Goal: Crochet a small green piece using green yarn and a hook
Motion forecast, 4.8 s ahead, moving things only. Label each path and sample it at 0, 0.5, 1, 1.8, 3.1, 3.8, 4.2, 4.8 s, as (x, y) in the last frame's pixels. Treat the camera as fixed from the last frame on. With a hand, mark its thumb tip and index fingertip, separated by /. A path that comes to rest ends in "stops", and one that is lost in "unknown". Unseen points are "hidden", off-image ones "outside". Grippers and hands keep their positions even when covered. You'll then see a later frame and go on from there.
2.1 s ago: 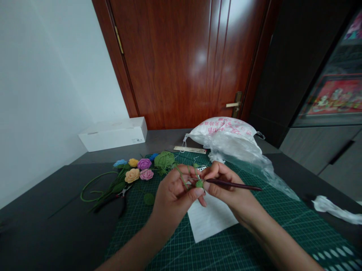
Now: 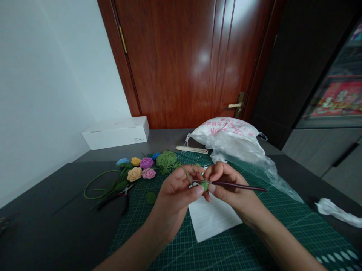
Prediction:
left hand: (206, 188)/(204, 175) (211, 194)/(203, 178) (212, 194)/(201, 173) (211, 195)/(202, 174) (208, 192)/(203, 176) (207, 194)/(204, 173) (207, 195)/(204, 176) (204, 192)/(202, 179)
right hand: (207, 187)/(216, 186) (206, 188)/(215, 186) (210, 183)/(214, 182) (210, 182)/(212, 184) (209, 181)/(212, 182) (209, 183)/(212, 183) (208, 184)/(212, 184) (207, 185)/(209, 184)

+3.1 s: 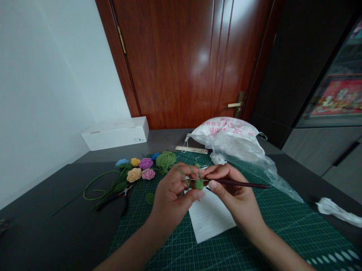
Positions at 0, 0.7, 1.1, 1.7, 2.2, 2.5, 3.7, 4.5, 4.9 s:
crochet hook with dark red handle: (230, 183) (230, 184) (230, 185) (229, 186) (228, 186) (230, 188) (225, 187) (219, 182) (218, 182)
right hand: (208, 181)/(211, 182) (208, 184)/(211, 183) (207, 184)/(210, 185) (206, 185)/(207, 184) (206, 186)/(207, 186) (207, 186)/(209, 187) (209, 192)/(207, 192) (212, 187)/(209, 187) (211, 187)/(209, 186)

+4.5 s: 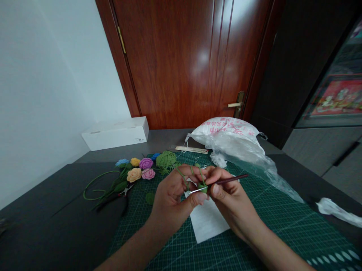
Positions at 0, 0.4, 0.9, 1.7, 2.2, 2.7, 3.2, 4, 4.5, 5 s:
crochet hook with dark red handle: (219, 182) (218, 182) (220, 182) (234, 183) (234, 176) (246, 178) (262, 215) (249, 222) (243, 228) (238, 229)
left hand: (209, 198)/(203, 178) (210, 198)/(204, 177) (210, 200)/(207, 177) (207, 195)/(203, 169) (208, 193)/(203, 174) (207, 193)/(201, 178) (203, 193)/(199, 182) (194, 195)/(201, 190) (193, 196)/(201, 190) (192, 193)/(200, 189)
right hand: (212, 187)/(209, 187) (212, 187)/(209, 186) (211, 185)/(210, 185) (215, 184)/(217, 183) (224, 178)/(221, 179) (229, 182)/(227, 182) (226, 206)/(226, 199) (226, 212)/(220, 208) (220, 211)/(216, 220) (217, 208)/(217, 222)

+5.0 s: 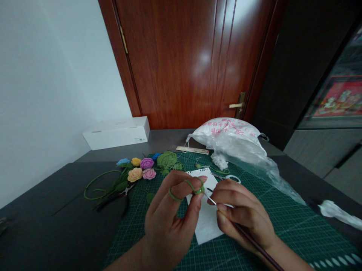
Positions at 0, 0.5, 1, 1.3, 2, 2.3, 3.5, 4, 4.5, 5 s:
crochet hook with dark red handle: (242, 232) (247, 226) (240, 232) (239, 234) (246, 190) (257, 194) (222, 238) (251, 216) (259, 195) (233, 184)
small green crochet piece: (199, 191) (201, 194) (199, 193) (204, 195) (206, 195) (207, 195) (206, 193) (201, 183) (202, 187) (205, 190)
left hand: (194, 194)/(203, 190) (196, 196)/(206, 192) (196, 195)/(206, 192) (199, 199)/(207, 196) (201, 197)/(214, 195) (200, 195)/(215, 194) (213, 198)/(208, 171) (204, 186)/(198, 159) (201, 190)/(208, 177) (212, 193)/(208, 166)
right hand: (219, 210)/(220, 224) (225, 216)/(227, 222) (218, 214)/(217, 222) (220, 219)/(218, 229) (236, 186)/(234, 197) (237, 192)/(238, 199) (215, 199)/(211, 207) (218, 194)/(215, 197) (229, 190)/(222, 192) (218, 180)/(224, 188)

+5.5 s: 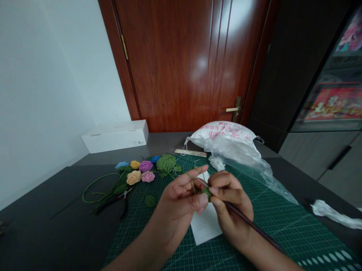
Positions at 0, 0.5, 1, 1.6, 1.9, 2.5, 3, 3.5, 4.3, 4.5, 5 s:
crochet hook with dark red handle: (235, 210) (239, 203) (233, 177) (228, 178) (233, 179) (237, 176) (247, 178) (227, 179) (230, 181) (230, 181) (233, 171)
small green crochet piece: (206, 193) (209, 196) (203, 195) (203, 196) (206, 194) (205, 193) (207, 198) (209, 204) (210, 206) (210, 205) (210, 190)
left hand: (211, 195)/(207, 167) (211, 198)/(208, 168) (205, 197)/(205, 168) (205, 202)/(205, 165) (208, 199)/(200, 158) (208, 198)/(207, 184) (205, 201)/(208, 194) (205, 207)/(215, 193) (208, 209)/(214, 194) (211, 208)/(211, 202) (210, 194)/(208, 181)
right hand: (214, 196)/(212, 203) (215, 196)/(212, 199) (231, 177)/(224, 182) (224, 172)/(223, 187) (222, 184)/(217, 185) (229, 180)/(222, 183) (241, 187)/(233, 189) (234, 176)/(227, 187) (234, 181)/(228, 191) (235, 184)/(229, 191) (236, 171)/(226, 179)

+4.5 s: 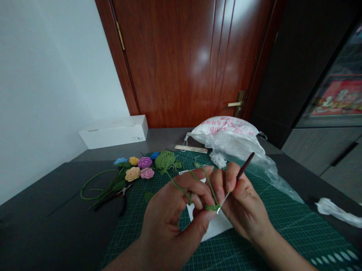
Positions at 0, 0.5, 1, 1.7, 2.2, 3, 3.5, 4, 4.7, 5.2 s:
crochet hook with dark red handle: (235, 181) (238, 170) (242, 83) (204, 90) (208, 91) (213, 88) (211, 92) (212, 91) (217, 88) (221, 85)
small green crochet piece: (212, 208) (212, 190) (201, 91) (187, 95) (192, 98) (194, 102) (195, 98) (195, 99) (191, 100) (192, 96)
left hand: (213, 210)/(214, 205) (212, 195)/(210, 182) (205, 96)/(197, 46) (190, 101)/(190, 75) (192, 104)/(191, 73) (193, 108)/(194, 75) (189, 109)/(206, 76) (194, 110)/(211, 72) (200, 102)/(193, 81) (195, 100)/(187, 71)
right hand: (241, 185)/(234, 192) (242, 170)/(230, 178) (227, 80)/(224, 87) (205, 85)/(198, 95) (209, 84)/(205, 95) (214, 82)/(207, 97) (213, 87)/(207, 100) (214, 85)/(207, 98) (207, 88)/(204, 92) (214, 85)/(210, 90)

